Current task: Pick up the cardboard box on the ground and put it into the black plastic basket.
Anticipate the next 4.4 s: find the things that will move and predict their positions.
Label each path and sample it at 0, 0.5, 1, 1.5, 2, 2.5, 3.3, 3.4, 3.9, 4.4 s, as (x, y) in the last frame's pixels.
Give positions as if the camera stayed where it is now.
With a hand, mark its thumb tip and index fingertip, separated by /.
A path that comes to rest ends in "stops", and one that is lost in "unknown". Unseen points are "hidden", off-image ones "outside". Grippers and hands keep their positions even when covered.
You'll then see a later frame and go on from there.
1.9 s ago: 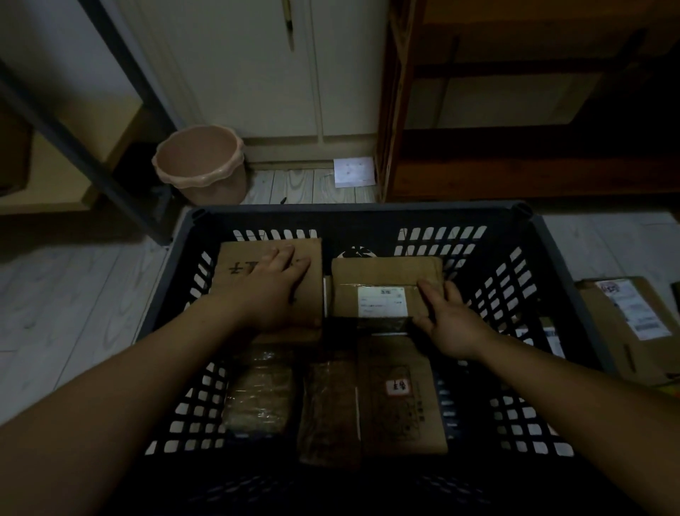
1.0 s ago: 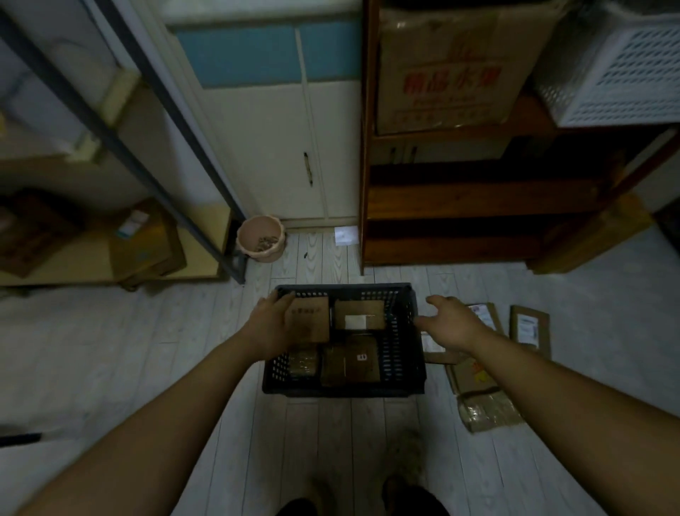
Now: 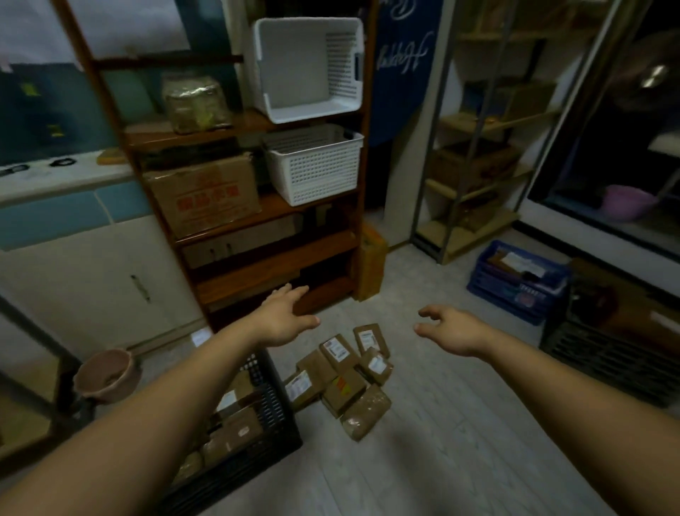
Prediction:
small taped cardboard parcel with torn white label: (375, 366) (375, 366) (375, 366) (375, 366) (376, 366) (369, 375) (351, 301) (352, 299) (353, 293) (359, 247)
left hand: (320, 314)/(307, 281) (407, 296)/(386, 274) (393, 259)/(375, 253) (396, 290)/(381, 291) (381, 351)/(371, 346) (381, 362)/(380, 359) (365, 311)/(354, 299) (368, 311)/(354, 297) (365, 306)/(353, 293) (377, 244)/(355, 225)
right hand: (412, 323)/(420, 308) (488, 294)/(489, 282) (455, 254)/(456, 249) (428, 275)/(422, 273) (392, 340)/(386, 335) (382, 363)/(373, 353) (370, 308)/(377, 287) (371, 307)/(378, 285) (373, 301)/(380, 281) (385, 232)/(382, 212)

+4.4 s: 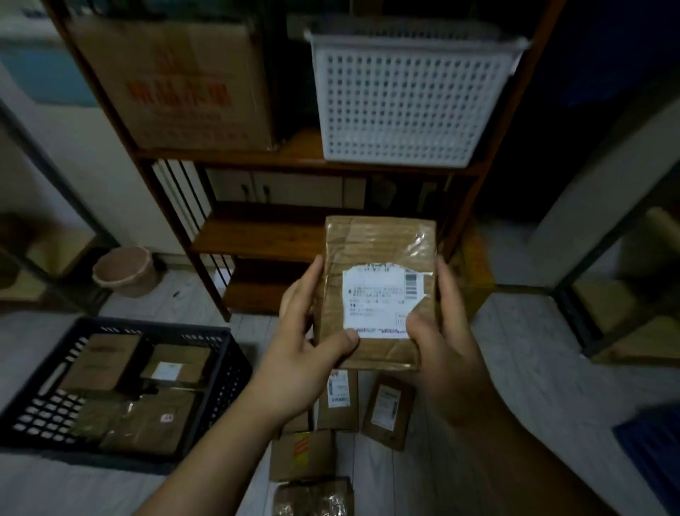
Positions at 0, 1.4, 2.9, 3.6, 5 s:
small taped cardboard parcel with torn white label: (378, 291) outside outside (186, 399) (226, 397)

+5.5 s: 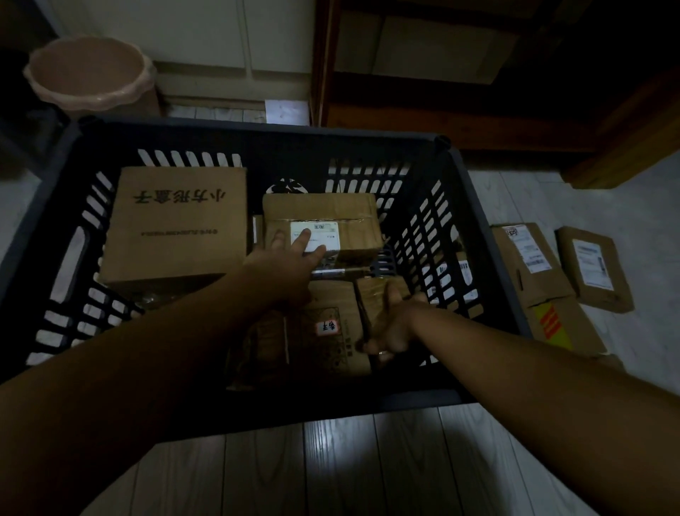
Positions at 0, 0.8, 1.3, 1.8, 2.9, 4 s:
small taped cardboard parcel with torn white label: (385, 311) (407, 319) (422, 318) stops
left hand: (313, 291)/(324, 240) (346, 266)/(329, 211) unknown
right hand: (349, 354)/(381, 298) (445, 288)/(452, 280) unknown

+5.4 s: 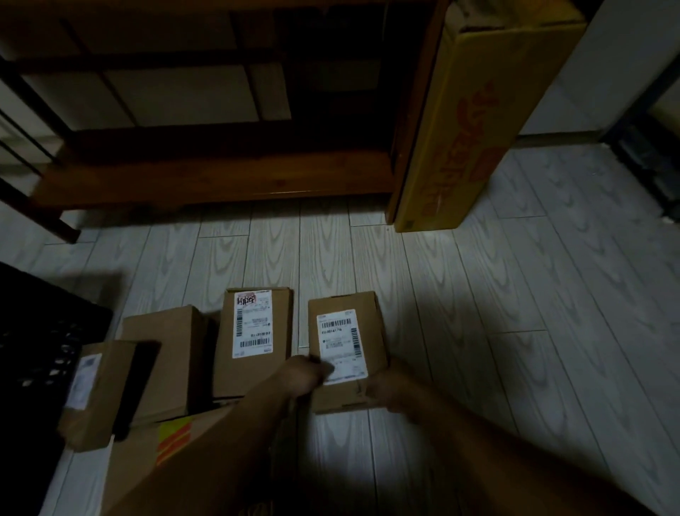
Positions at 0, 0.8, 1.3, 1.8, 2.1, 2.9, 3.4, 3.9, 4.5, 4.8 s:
flat cardboard box with barcode label and handwriting: (346, 350) (324, 117) hidden hidden hidden hidden hidden hidden hidden outside
left hand: (335, 368)/(335, 372) (273, 191)/(233, 125) unknown
right hand: (358, 379)/(359, 370) (337, 195)/(398, 136) unknown

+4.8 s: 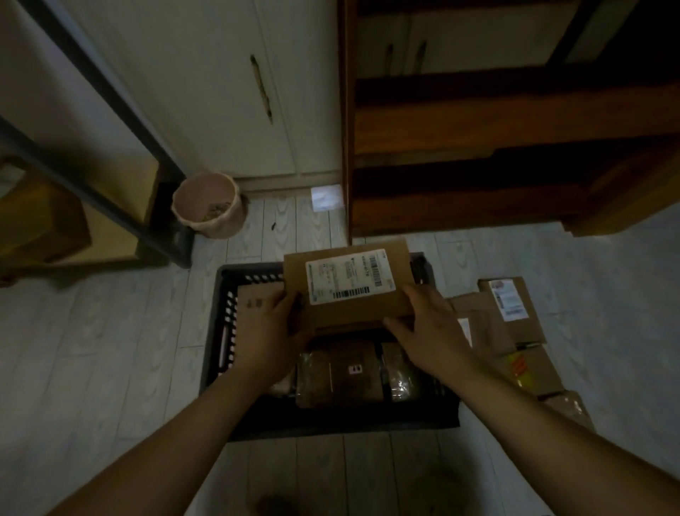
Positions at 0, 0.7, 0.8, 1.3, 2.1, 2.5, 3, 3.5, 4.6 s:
flat cardboard box with barcode label and handwriting: (350, 285) (351, 303) (353, 304) (354, 305) stops
left hand: (311, 330)/(300, 287) (329, 326)/(325, 299) (330, 326)/(326, 301) (335, 331)/(332, 308) (362, 319)/(322, 255) unknown
right hand: (384, 314)/(396, 277) (373, 332)/(376, 300) (376, 331)/(377, 301) (376, 334)/(379, 304) (492, 300)/(499, 231) unknown

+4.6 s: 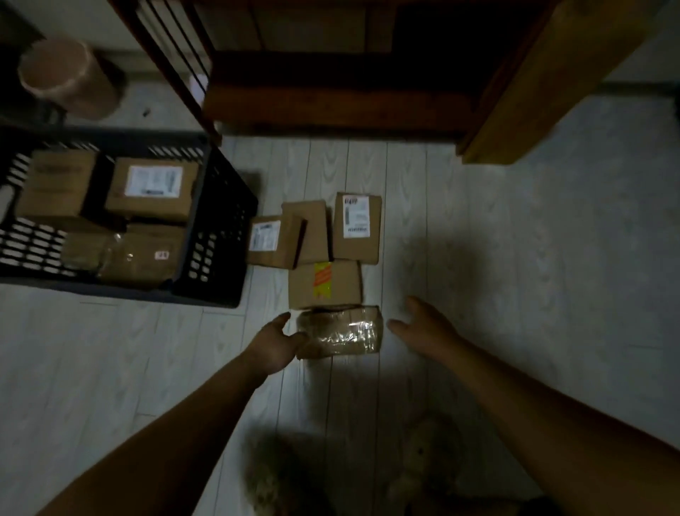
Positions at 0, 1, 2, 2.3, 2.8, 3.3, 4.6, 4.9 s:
long corrugated cardboard parcel wrapped in shiny tape: (339, 332) (341, 275) (313, 121) hidden hidden hidden outside (17, 230)
left hand: (308, 332)/(285, 311) (313, 290)/(290, 261) (203, 173)/(101, 72) unknown
right hand: (383, 316)/(403, 293) (365, 268)/(380, 232) (391, 120)/outside unknown

